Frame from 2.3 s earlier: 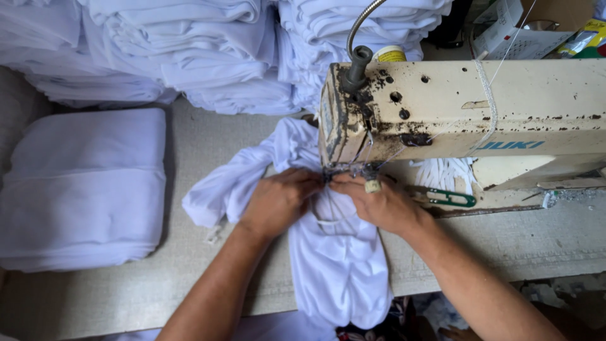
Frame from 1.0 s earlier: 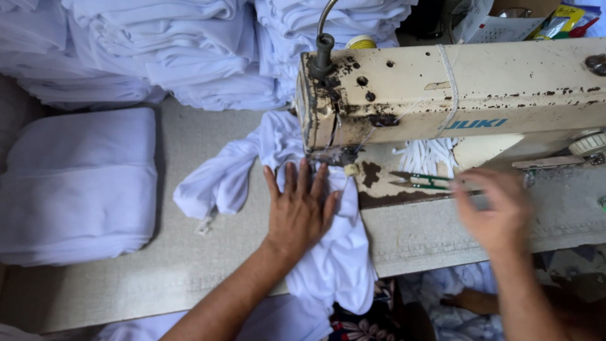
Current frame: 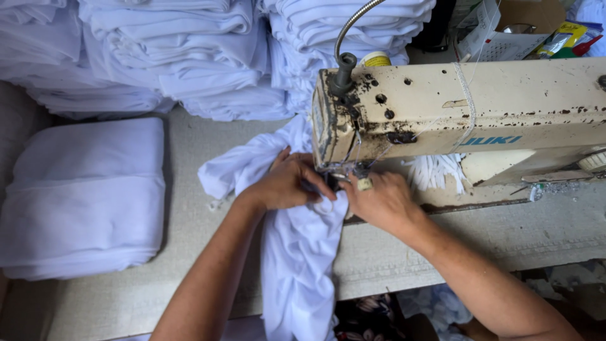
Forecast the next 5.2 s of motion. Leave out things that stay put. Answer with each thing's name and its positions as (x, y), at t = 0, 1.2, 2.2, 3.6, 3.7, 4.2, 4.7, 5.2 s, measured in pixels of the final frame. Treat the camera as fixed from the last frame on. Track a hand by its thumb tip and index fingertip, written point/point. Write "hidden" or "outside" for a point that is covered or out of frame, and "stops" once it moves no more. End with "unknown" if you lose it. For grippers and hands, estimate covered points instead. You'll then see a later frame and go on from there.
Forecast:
white fabric garment piece: (301, 251) (230, 236) (236, 252) (229, 243) (241, 235) (250, 244) (235, 230) (270, 187)
green thread snips: (355, 181) (399, 177) stops
left hand: (323, 205)/(338, 194) (309, 235)/(314, 207) (316, 248)/(322, 233) (320, 222)/(318, 212) (329, 259)/(322, 252) (343, 296)/(334, 279) (313, 228)/(321, 217) (297, 232)/(292, 225)
right hand: (343, 187)/(352, 187) (310, 301)/(327, 299) (335, 291)/(330, 287) (331, 294)/(334, 289) (344, 279)/(345, 285) (347, 289)/(340, 288) (331, 253)/(324, 251) (317, 244)/(310, 230)

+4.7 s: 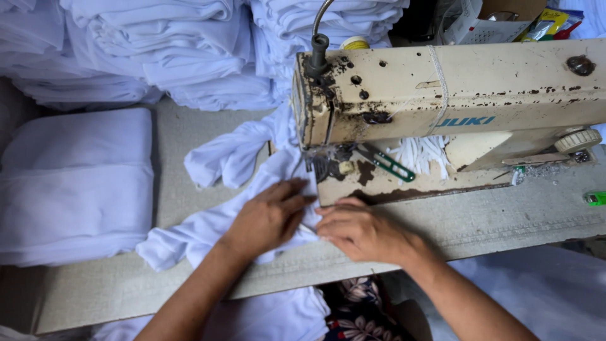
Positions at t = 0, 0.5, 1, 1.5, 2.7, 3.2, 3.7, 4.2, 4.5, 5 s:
white fabric garment piece: (227, 216) (260, 172) (242, 215) (237, 223) (239, 216) (230, 205) (236, 202) (240, 200) (220, 176) (242, 172)
left hand: (304, 213)/(312, 202) (287, 215)/(282, 209) (326, 255)/(317, 249) (320, 240)/(306, 235) (323, 235)/(306, 239) (305, 206)/(314, 186) (316, 238)/(297, 238) (309, 216)/(319, 202) (292, 177)/(299, 170) (274, 305)/(280, 299)
right hand: (322, 237)/(315, 235) (308, 229)/(301, 214) (335, 256)/(333, 262) (326, 274)/(320, 269) (327, 276)/(319, 266) (323, 234)/(314, 229) (316, 258)/(309, 253) (322, 243)/(313, 239) (309, 203)/(299, 197) outside/(336, 334)

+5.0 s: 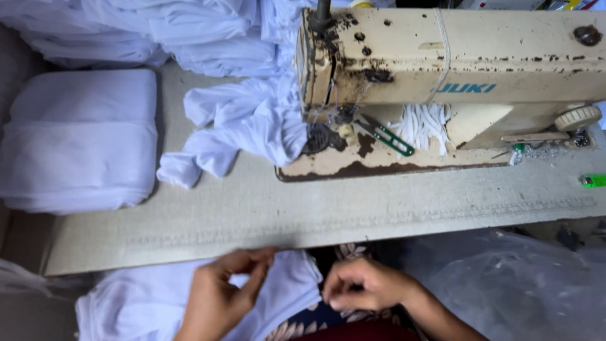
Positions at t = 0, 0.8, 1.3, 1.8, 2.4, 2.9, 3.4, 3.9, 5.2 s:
white fabric garment piece: (180, 294) (199, 301) (194, 328) outside outside (294, 301) (331, 231) (321, 203) (322, 201)
left hand: (269, 260)/(275, 255) (276, 283)/(278, 276) outside (161, 325)/(168, 313) outside (267, 302)/(263, 249) (306, 188)/(306, 197) (297, 149)/(297, 138) (290, 137)/(292, 129)
right hand: (330, 298)/(327, 292) (279, 298)/(281, 273) outside/(265, 331) outside/(274, 322) (318, 319)/(312, 308) (339, 327)/(333, 283) (344, 186)/(344, 190) (323, 148)/(339, 154) (405, 116)/(412, 111)

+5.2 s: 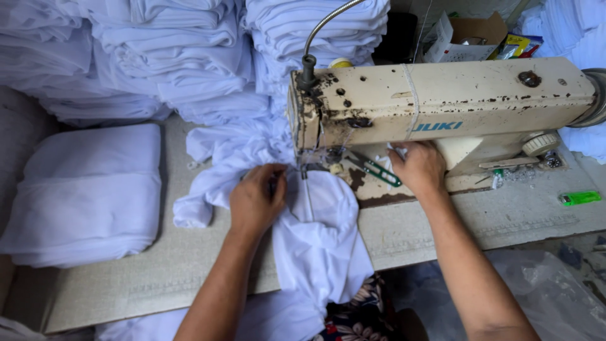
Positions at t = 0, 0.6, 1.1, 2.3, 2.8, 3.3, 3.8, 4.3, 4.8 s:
white fabric garment piece: (320, 237) (314, 252) (314, 252) (314, 252) (316, 240) (315, 238) (317, 240) (322, 238) (327, 238)
white elastic strip: (396, 152) (340, 258) (262, 263) (307, 238) (316, 231) (312, 222) (311, 208) hidden hidden
left hand: (285, 179)/(287, 171) (305, 290)/(323, 267) (156, 296)/(157, 289) (309, 243)/(314, 230) (304, 191)/(301, 190) (299, 195)/(306, 190) (291, 190)/(300, 185) (309, 199)/(308, 182) (334, 204)/(315, 172)
right hand: (390, 151)/(396, 147) (353, 255)/(354, 249) (362, 246)/(362, 237) (314, 238)/(312, 234) (314, 194)/(313, 192) (321, 193)/(316, 194) (326, 186)/(311, 185) (386, 177)/(385, 169) (493, 179)/(487, 171)

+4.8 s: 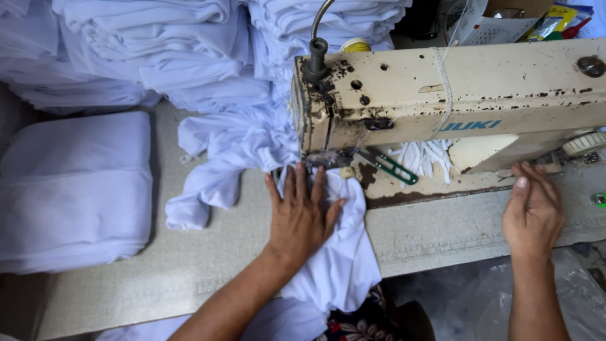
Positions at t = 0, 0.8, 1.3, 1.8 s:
white fabric garment piece: (336, 248) (287, 253) (290, 256) (284, 233)
green thread snips: (390, 167) (386, 154) (340, 170) (389, 174)
left hand: (343, 204)/(322, 167) (309, 195)/(312, 184) (317, 200)/(325, 185) (320, 263)/(308, 240)
right hand: (526, 180)/(517, 168) (390, 156)/(388, 148) (340, 178)/(355, 182) (321, 219)/(317, 194)

